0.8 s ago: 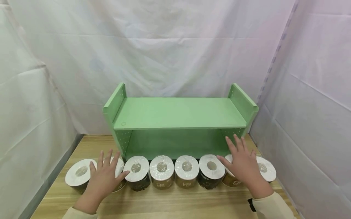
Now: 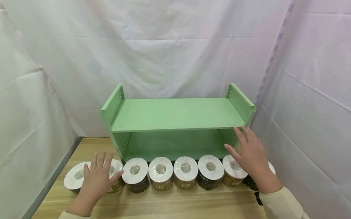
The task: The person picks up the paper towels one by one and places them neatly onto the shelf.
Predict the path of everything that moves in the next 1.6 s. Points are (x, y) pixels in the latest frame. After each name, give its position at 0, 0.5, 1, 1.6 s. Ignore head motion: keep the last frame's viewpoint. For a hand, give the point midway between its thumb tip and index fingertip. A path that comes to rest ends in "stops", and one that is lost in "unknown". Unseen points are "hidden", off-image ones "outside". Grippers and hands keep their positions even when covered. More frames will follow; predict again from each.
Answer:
left hand: (116, 163) (110, 162) (105, 162) (99, 163)
right hand: (232, 137) (239, 127) (248, 117) (251, 110)

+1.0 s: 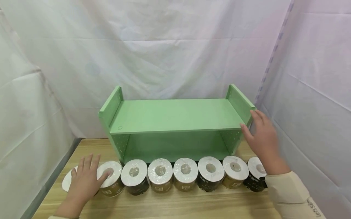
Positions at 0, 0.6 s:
right hand: (248, 118) (252, 111)

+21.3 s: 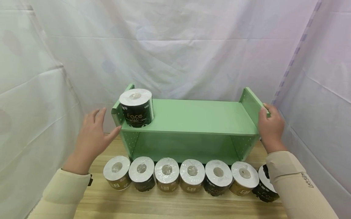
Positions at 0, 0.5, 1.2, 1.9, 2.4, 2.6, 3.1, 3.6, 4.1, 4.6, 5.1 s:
left hand: (111, 117) (109, 129) (114, 145) (119, 157) (120, 164) (121, 165) (124, 168) stops

